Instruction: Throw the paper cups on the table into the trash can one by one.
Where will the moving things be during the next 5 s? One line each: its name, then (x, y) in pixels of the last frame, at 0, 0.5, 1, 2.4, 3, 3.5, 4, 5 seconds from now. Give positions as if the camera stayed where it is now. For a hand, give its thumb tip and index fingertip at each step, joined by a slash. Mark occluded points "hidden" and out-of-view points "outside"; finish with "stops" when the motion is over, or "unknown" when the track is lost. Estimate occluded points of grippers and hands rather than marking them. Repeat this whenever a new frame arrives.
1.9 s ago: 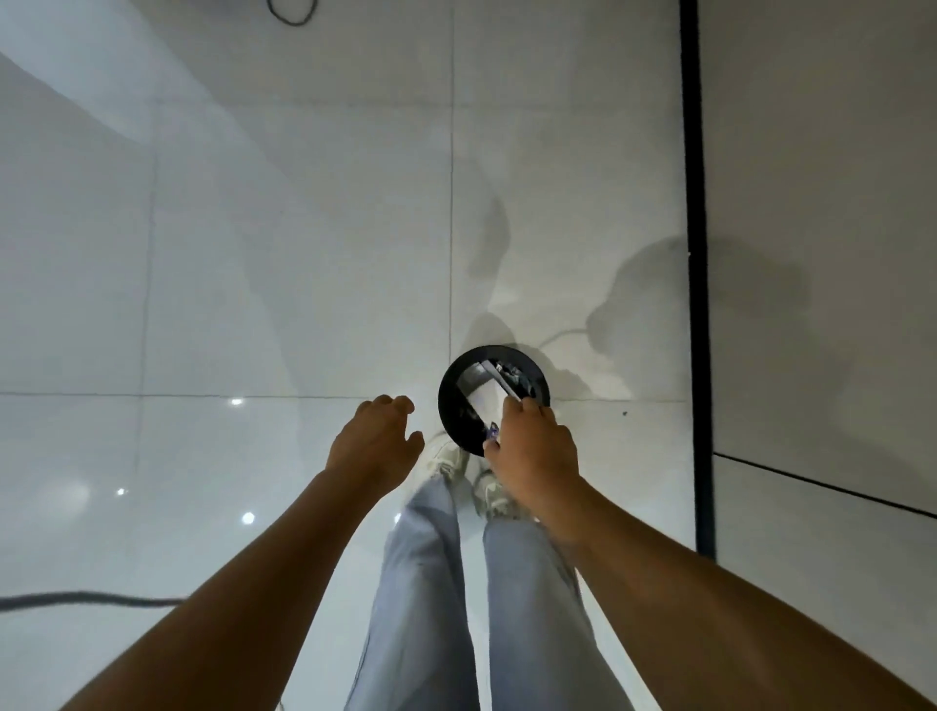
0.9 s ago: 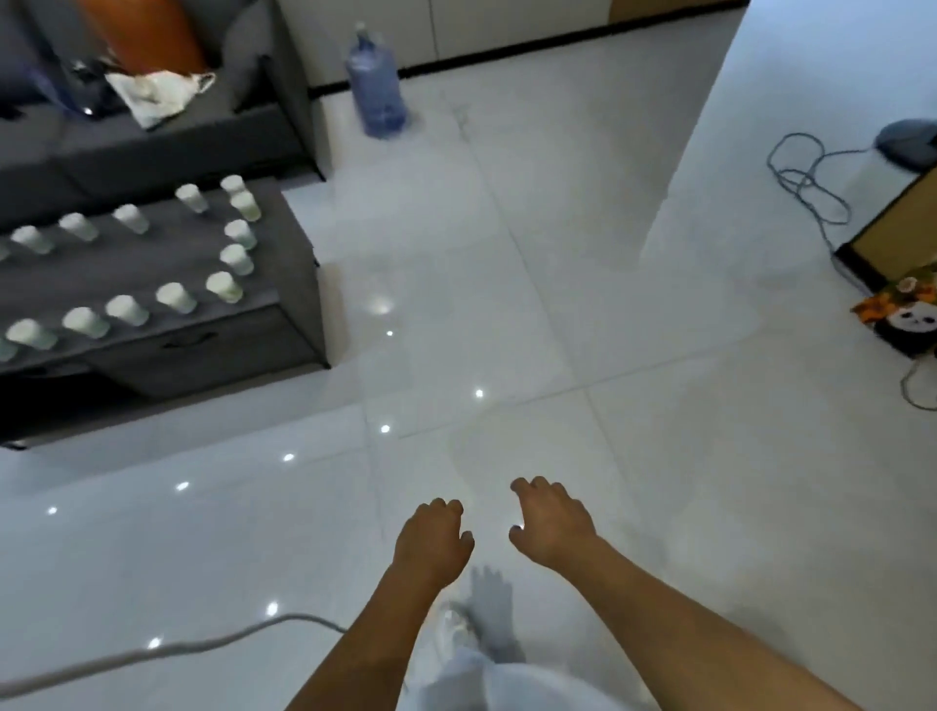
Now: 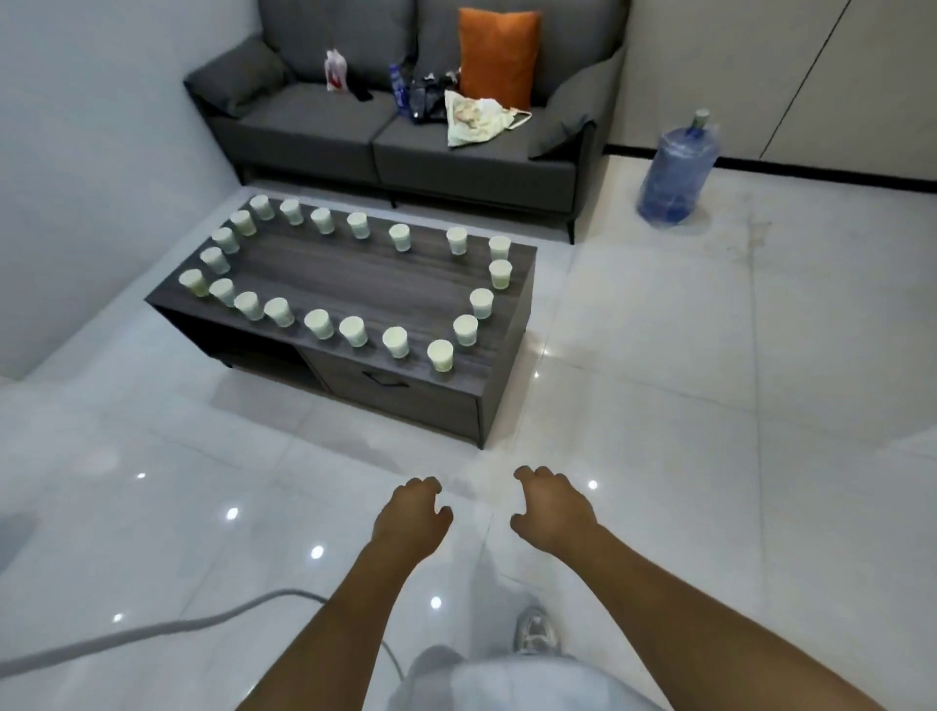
white paper cup: (441, 355) (441, 355) (441, 355) (439, 349) (440, 314) (461, 344) (501, 533) outside
white paper cup: (395, 342) (395, 342) (395, 342) (404, 340) (418, 300) (437, 301) (490, 441) outside
left hand: (447, 499)/(437, 480) (399, 371)/(392, 360) (365, 309)/(364, 306) (410, 342)/(412, 330) (420, 306)/(434, 292) (433, 307)/(454, 301) (479, 453)/(520, 445) outside
right hand: (518, 510)/(520, 472) (447, 378)/(452, 354) (418, 321)/(430, 307) (426, 352)/(439, 338) (428, 314)/(450, 307) (444, 338)/(481, 339) (481, 516)/(531, 533) outside

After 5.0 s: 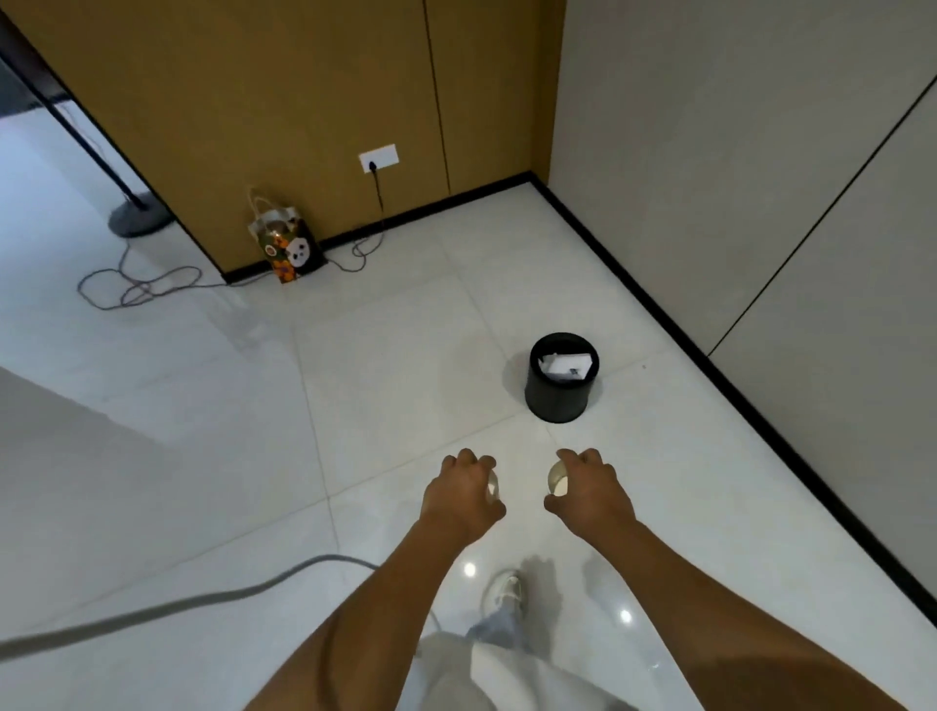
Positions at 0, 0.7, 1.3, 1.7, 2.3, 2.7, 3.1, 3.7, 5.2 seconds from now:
white paper cup: (561, 479) (645, 277) (588, 238) (569, 252) (558, 330) (549, 345) (548, 337) (548, 337) hidden
white paper cup: (489, 484) (588, 282) (547, 263) (543, 277) (549, 345) (545, 356) (543, 360) (543, 360) hidden
left hand: (498, 496)/(491, 454) (600, 288)/(583, 273) (557, 262)/(538, 260) (553, 273)/(530, 276) (555, 342)/(534, 341) (551, 351)/(534, 353) (545, 345)/(530, 350) (566, 311)/(559, 322) outside
right hand: (546, 495)/(559, 447) (633, 290)/(643, 269) (585, 250)/(583, 236) (570, 261)/(562, 252) (561, 336)/(547, 329) (552, 351)/(537, 343) (557, 341)/(539, 332) (567, 297)/(546, 302) outside

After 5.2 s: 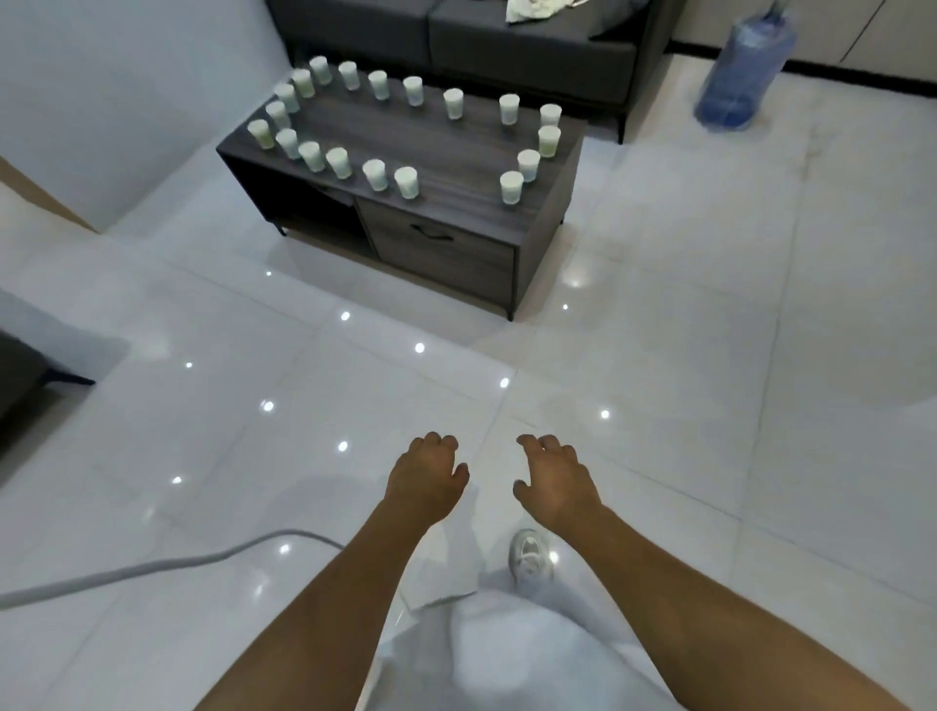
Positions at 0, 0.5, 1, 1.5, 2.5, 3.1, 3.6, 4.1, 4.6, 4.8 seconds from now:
white paper cup: (407, 182) (407, 182) (407, 182) (407, 182) (406, 182) (417, 144) (413, 133) (414, 156) (423, 299) (419, 385)
white paper cup: (376, 174) (376, 174) (376, 174) (376, 174) (381, 176) (394, 149) (393, 127) (405, 138) (435, 258) (437, 338)
left hand: (463, 457)/(452, 440) (422, 283)/(415, 281) (364, 174)/(359, 174) (364, 124)/(360, 127) (387, 182)/(386, 170) (398, 153)/(402, 146) (392, 130)/(402, 127) (400, 144)/(423, 141) (427, 261)/(458, 267) (429, 339)/(460, 349)
right hand: (520, 478)/(522, 434) (469, 294)/(472, 269) (406, 180)/(412, 164) (399, 133)/(404, 128) (398, 186)/(404, 175) (409, 146)/(420, 138) (401, 132)/(424, 128) (403, 148)/(435, 154) (418, 285)/(447, 309) (417, 368)/(444, 401)

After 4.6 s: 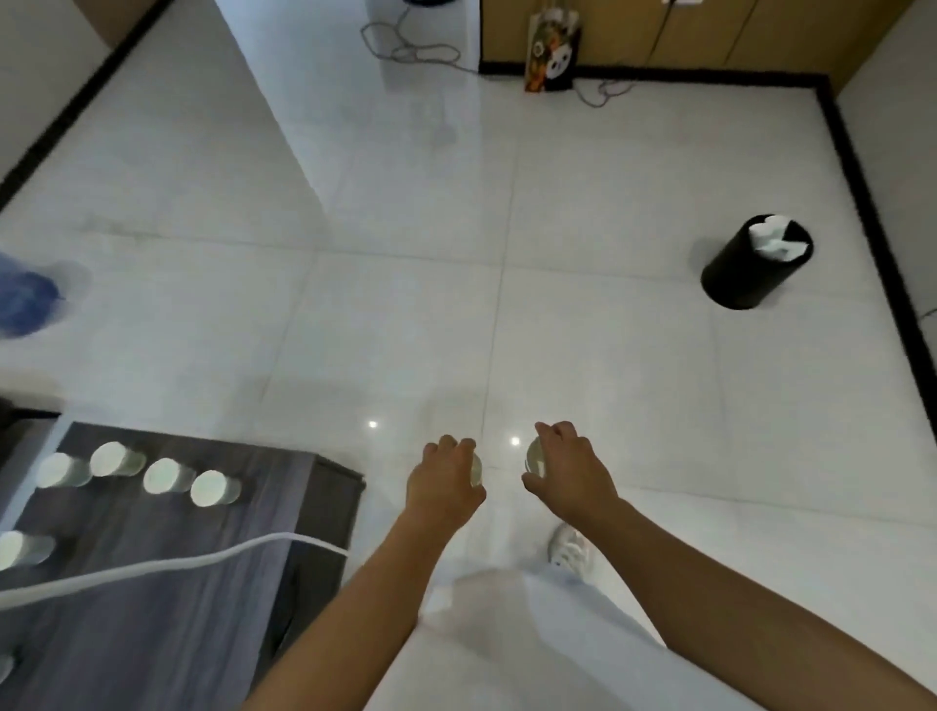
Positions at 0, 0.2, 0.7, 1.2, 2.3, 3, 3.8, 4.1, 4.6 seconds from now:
white paper cup: (537, 459) (642, 418) (827, 338) outside (918, 115) (799, 178) (761, 227) stops
white paper cup: (473, 468) (584, 418) (761, 311) (882, 191) (852, 116) (768, 189) (750, 233) stops
left hand: (478, 478)/(471, 438) (590, 426)/(582, 392) (769, 318)/(770, 291) (895, 191)/(894, 175) (871, 106)/(845, 100) (781, 180)/(759, 175) (762, 224)/(739, 219) (764, 227)/(742, 215) (805, 163)/(782, 162)
right hand: (523, 472)/(538, 425) (631, 425)/(646, 386) (818, 333)/(846, 311) outside (922, 106)/(922, 96) (806, 172)/(795, 165) (764, 223)/(748, 214) (770, 224)/(750, 209) (810, 156)/(792, 147)

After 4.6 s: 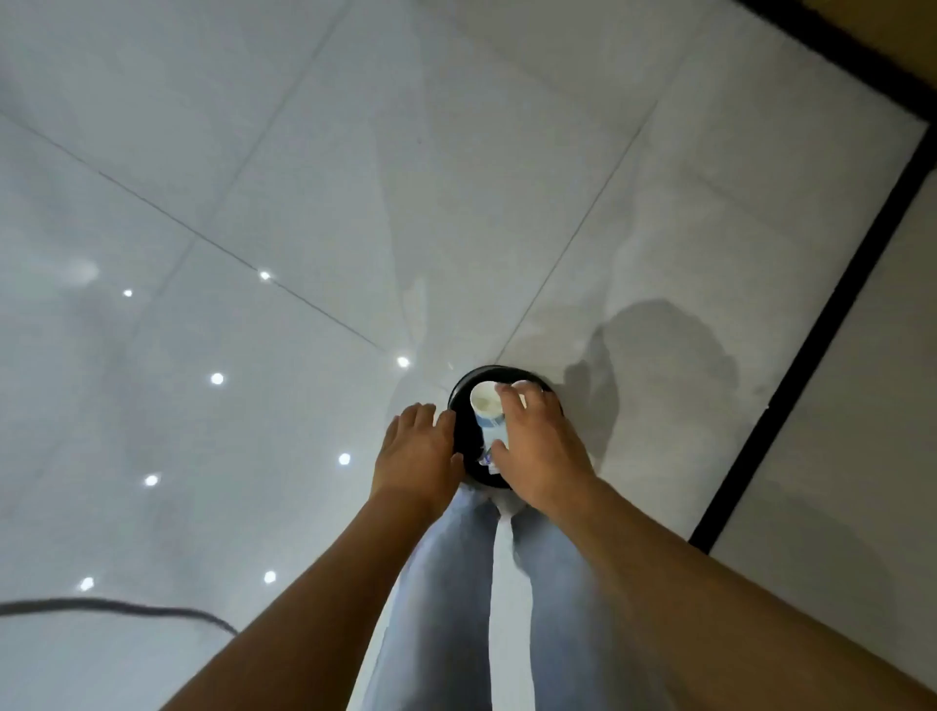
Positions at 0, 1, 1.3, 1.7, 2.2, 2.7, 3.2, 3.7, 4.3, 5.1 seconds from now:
left hand: (464, 443)/(453, 402) outside outside outside outside outside outside outside outside outside
right hand: (492, 430)/(499, 377) outside outside outside outside outside outside outside outside outside

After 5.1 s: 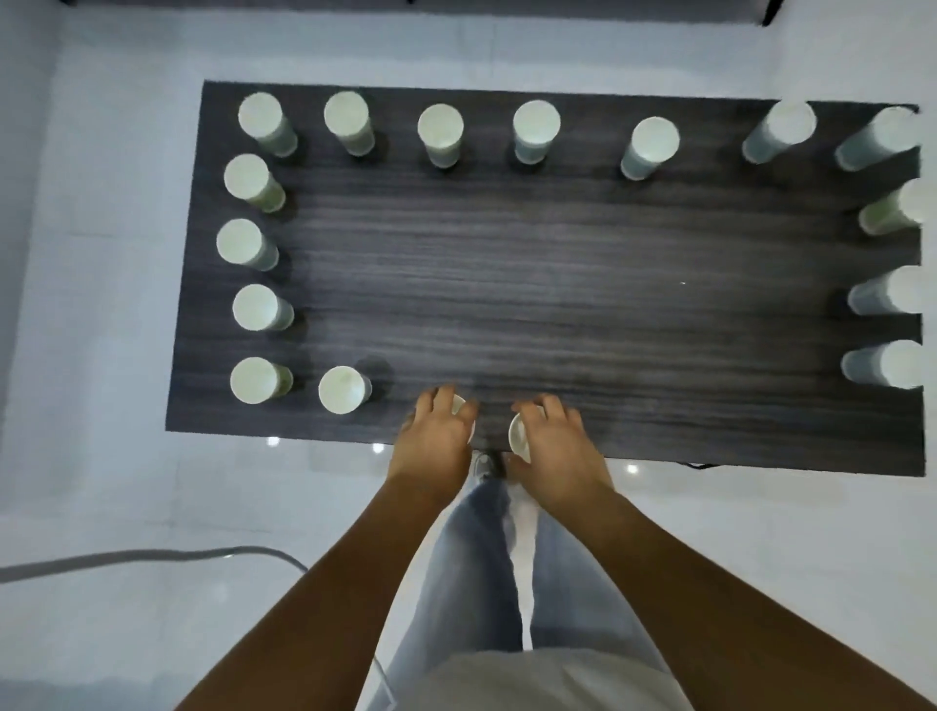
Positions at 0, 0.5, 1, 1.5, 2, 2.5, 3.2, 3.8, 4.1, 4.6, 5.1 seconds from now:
white paper cup: (527, 435) (776, 566) outside outside outside outside outside outside outside outside outside
white paper cup: (460, 419) (696, 476) outside outside outside outside outside outside outside outside outside
left hand: (465, 437)/(475, 389) (703, 505)/(735, 462) outside outside outside outside outside outside outside outside outside
right hand: (507, 451)/(513, 400) (773, 584)/(809, 537) outside outside outside outside outside outside outside outside outside

